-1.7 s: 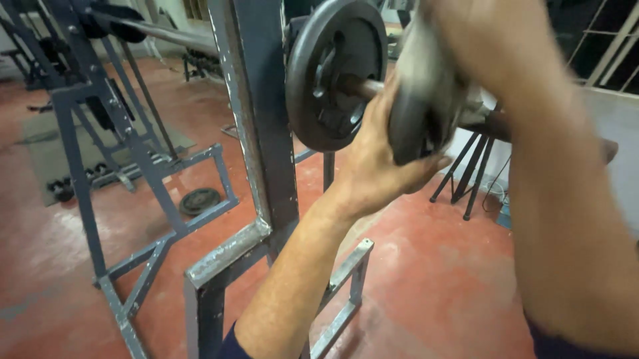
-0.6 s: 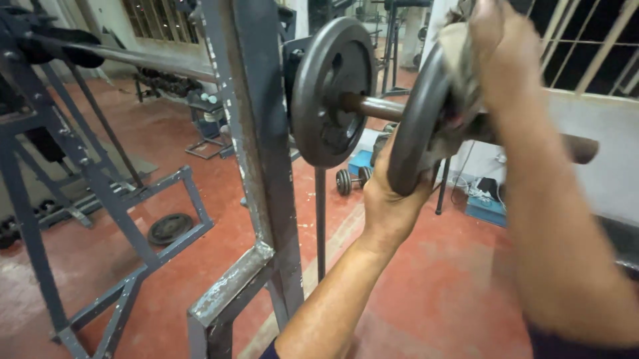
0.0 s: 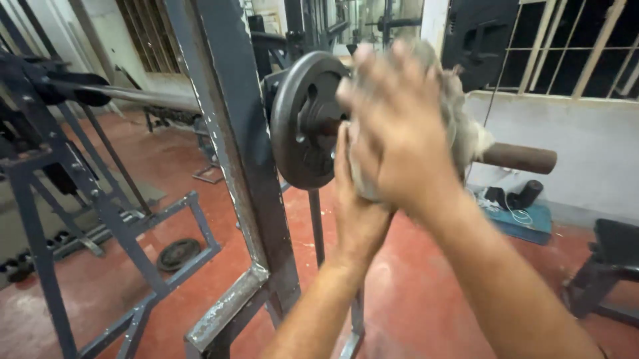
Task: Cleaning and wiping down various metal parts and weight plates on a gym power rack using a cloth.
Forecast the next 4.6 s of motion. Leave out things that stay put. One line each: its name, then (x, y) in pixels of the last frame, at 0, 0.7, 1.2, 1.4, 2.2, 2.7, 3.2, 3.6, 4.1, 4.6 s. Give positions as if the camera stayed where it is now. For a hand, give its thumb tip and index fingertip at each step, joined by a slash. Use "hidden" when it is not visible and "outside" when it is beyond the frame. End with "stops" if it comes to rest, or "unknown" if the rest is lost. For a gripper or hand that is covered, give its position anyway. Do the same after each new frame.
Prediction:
grey-beige cloth with red patch: (439, 115) (467, 144) (489, 126) (460, 135) (436, 141) (444, 118) (442, 111) (440, 111) (466, 100) (462, 97)
dark grey round weight plate: (409, 130) (429, 124) (434, 146) (430, 145) (419, 151) (423, 141) (419, 136) (409, 134) (410, 134) (421, 135)
left hand: (399, 177)/(351, 133) (383, 177)/(394, 152) (427, 197)/(407, 188) (435, 196)/(410, 176) (426, 194)/(390, 161) (421, 179)/(389, 146) (420, 182)/(389, 156) (416, 187)/(385, 163) (417, 185)/(388, 166) (427, 183)/(391, 158)
right hand: (361, 123)/(351, 84) (370, 147)/(430, 73) (390, 169)/(389, 149) (412, 101)/(403, 92) (421, 67)/(412, 67) (430, 45)/(425, 50) (411, 50)/(412, 53) (383, 101)/(384, 64) (385, 93)/(392, 90) (374, 103)/(384, 102)

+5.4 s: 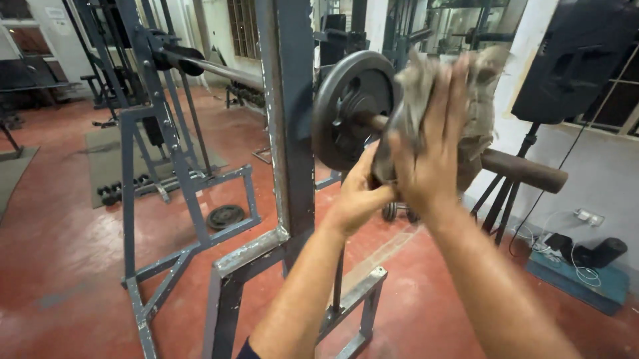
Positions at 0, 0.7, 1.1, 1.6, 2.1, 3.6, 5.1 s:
grey-beige cloth with red patch: (449, 110) (444, 161) (424, 172) (410, 205) (424, 167) (415, 192) (556, 182)
dark grey round weight plate: (419, 130) (435, 131) (431, 134) (422, 130) (423, 130) (420, 127) (420, 124)
left hand: (401, 184)/(389, 135) (414, 110)/(407, 87) (411, 114)/(404, 90) (405, 113)/(399, 92) (406, 116)/(400, 92) (396, 130)/(389, 104) (399, 148)/(390, 120)
right hand: (395, 134)/(439, 81) (474, 154)/(473, 135) (398, 192)/(434, 155) (413, 214)/(416, 181) (430, 159)/(435, 133) (414, 193)/(425, 180) (463, 157)/(469, 147)

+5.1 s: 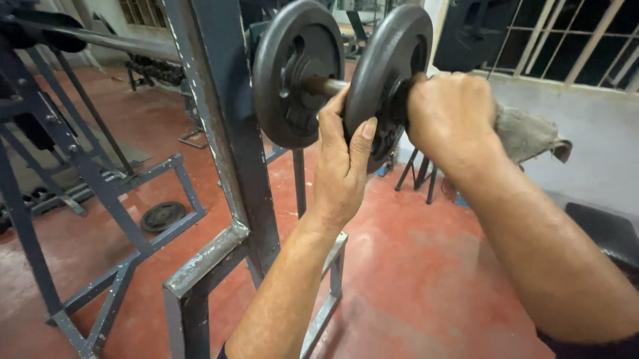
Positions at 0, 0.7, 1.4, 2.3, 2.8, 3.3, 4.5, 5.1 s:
grey-beige cloth with red patch: (519, 135) (506, 138) (504, 127) (474, 125) (489, 132) (492, 121) (545, 99) (343, 41)
dark grey round weight plate: (389, 90) (376, 86) (384, 88) (381, 92) (381, 90) (379, 91) (409, 83) (385, 89)
left hand: (370, 122)/(351, 88) (365, 123)/(346, 94) (364, 128)/(341, 95) (374, 84)/(348, 50) (370, 90)/(348, 52) (370, 102)/(346, 70) (527, 207)/(536, 137) (378, 116)/(340, 75)
right hand: (425, 120)/(430, 108) (430, 100)/(435, 100) (464, 119)/(463, 108) (466, 147)/(472, 115) (471, 142)/(473, 111) (489, 116)/(500, 98) (535, 116)/(565, 82) (326, 28)/outside

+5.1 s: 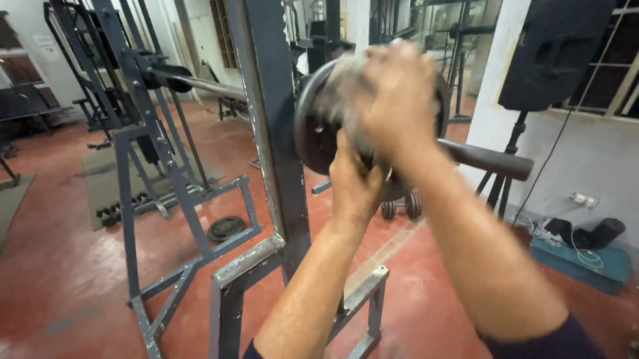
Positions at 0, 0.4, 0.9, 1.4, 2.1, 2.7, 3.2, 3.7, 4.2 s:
grey-beige cloth with red patch: (359, 95) (407, 104) (397, 83) (416, 74) (419, 70) (353, 214) (322, 89) (355, 141) (366, 72)
dark grey round weight plate: (394, 130) (388, 129) (397, 131) (399, 133) (409, 127) (426, 138) (417, 117) (403, 126) (407, 124)
left hand: (386, 150)/(361, 117) (393, 167)/(369, 143) (397, 170)/(361, 144) (392, 174)/(360, 141) (406, 180)/(382, 162) (337, 263)/(352, 222) (350, 112)/(348, 103) (366, 157)/(373, 139) (379, 98)/(390, 76)
right hand: (346, 86)/(359, 67) (334, 137)/(346, 114) (386, 55)/(398, 46) (398, 40)/(402, 31) (407, 42)/(417, 37) (347, 255)/(339, 194) (429, 23)/(426, 18) (421, 42)/(401, 46) (432, 44)/(417, 61)

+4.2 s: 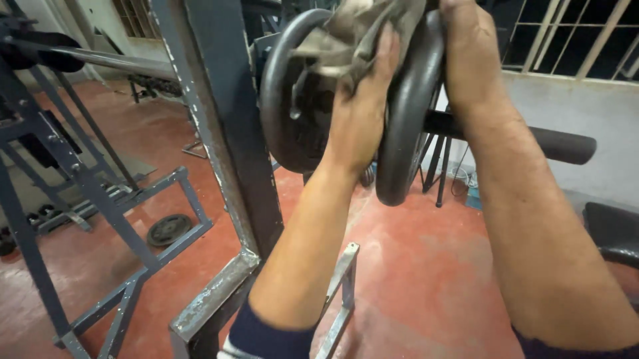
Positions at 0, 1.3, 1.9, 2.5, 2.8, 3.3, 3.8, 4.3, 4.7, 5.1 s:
grey-beige cloth with red patch: (354, 40) (346, 181) (350, 182) (356, 187) outside (362, 107) (356, 174) (354, 147) outside (376, 176)
dark grey round weight plate: (411, 110) (425, 126) (423, 127) (425, 131) (428, 115) (434, 123) (437, 122) (427, 123) (421, 123) (437, 121)
left hand: (378, 77)/(388, 44) (372, 219)/(368, 194) (374, 187)/(376, 157) (376, 194)/(373, 167) (406, 32)/(411, 9) (391, 127)/(390, 99) (376, 191)/(374, 167) (375, 176)/(369, 142) (426, 55)/(429, 30) (384, 219)/(404, 180)
right hand: outside/(423, 21) (472, 12)/(419, 16) (471, 6)/(429, 5) (450, 26)/outside outside (494, 0)/(451, 4) outside outside/(436, 1) (494, 6)/outside outside

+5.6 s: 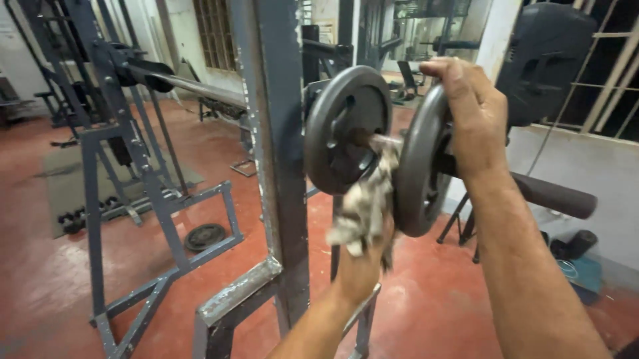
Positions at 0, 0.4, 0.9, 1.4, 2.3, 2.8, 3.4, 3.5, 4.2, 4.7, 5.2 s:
grey-beige cloth with red patch: (367, 204) (387, 104) (393, 126) (426, 128) (395, 125) (396, 125) (398, 118) (400, 119) (507, 141) (485, 146) (424, 124)
dark grey round weight plate: (425, 160) (432, 155) (443, 154) (444, 155) (436, 157) (442, 152) (446, 149) (444, 150) (580, 176) (575, 176) (561, 182)
left hand: (383, 222)/(383, 200) (393, 148)/(395, 124) (411, 157)/(416, 137) (436, 124)/(433, 120) (419, 154)/(420, 131) (420, 151)/(423, 127) (431, 154)/(429, 132) (436, 154)/(427, 126) (523, 169)/(522, 135) (498, 182)/(500, 144) (448, 138)/(435, 126)
right hand: (457, 68)/(430, 68) (479, 67)/(437, 82) (488, 70)/(442, 87) (484, 80)/(449, 96) (462, 56)/(440, 89) unknown

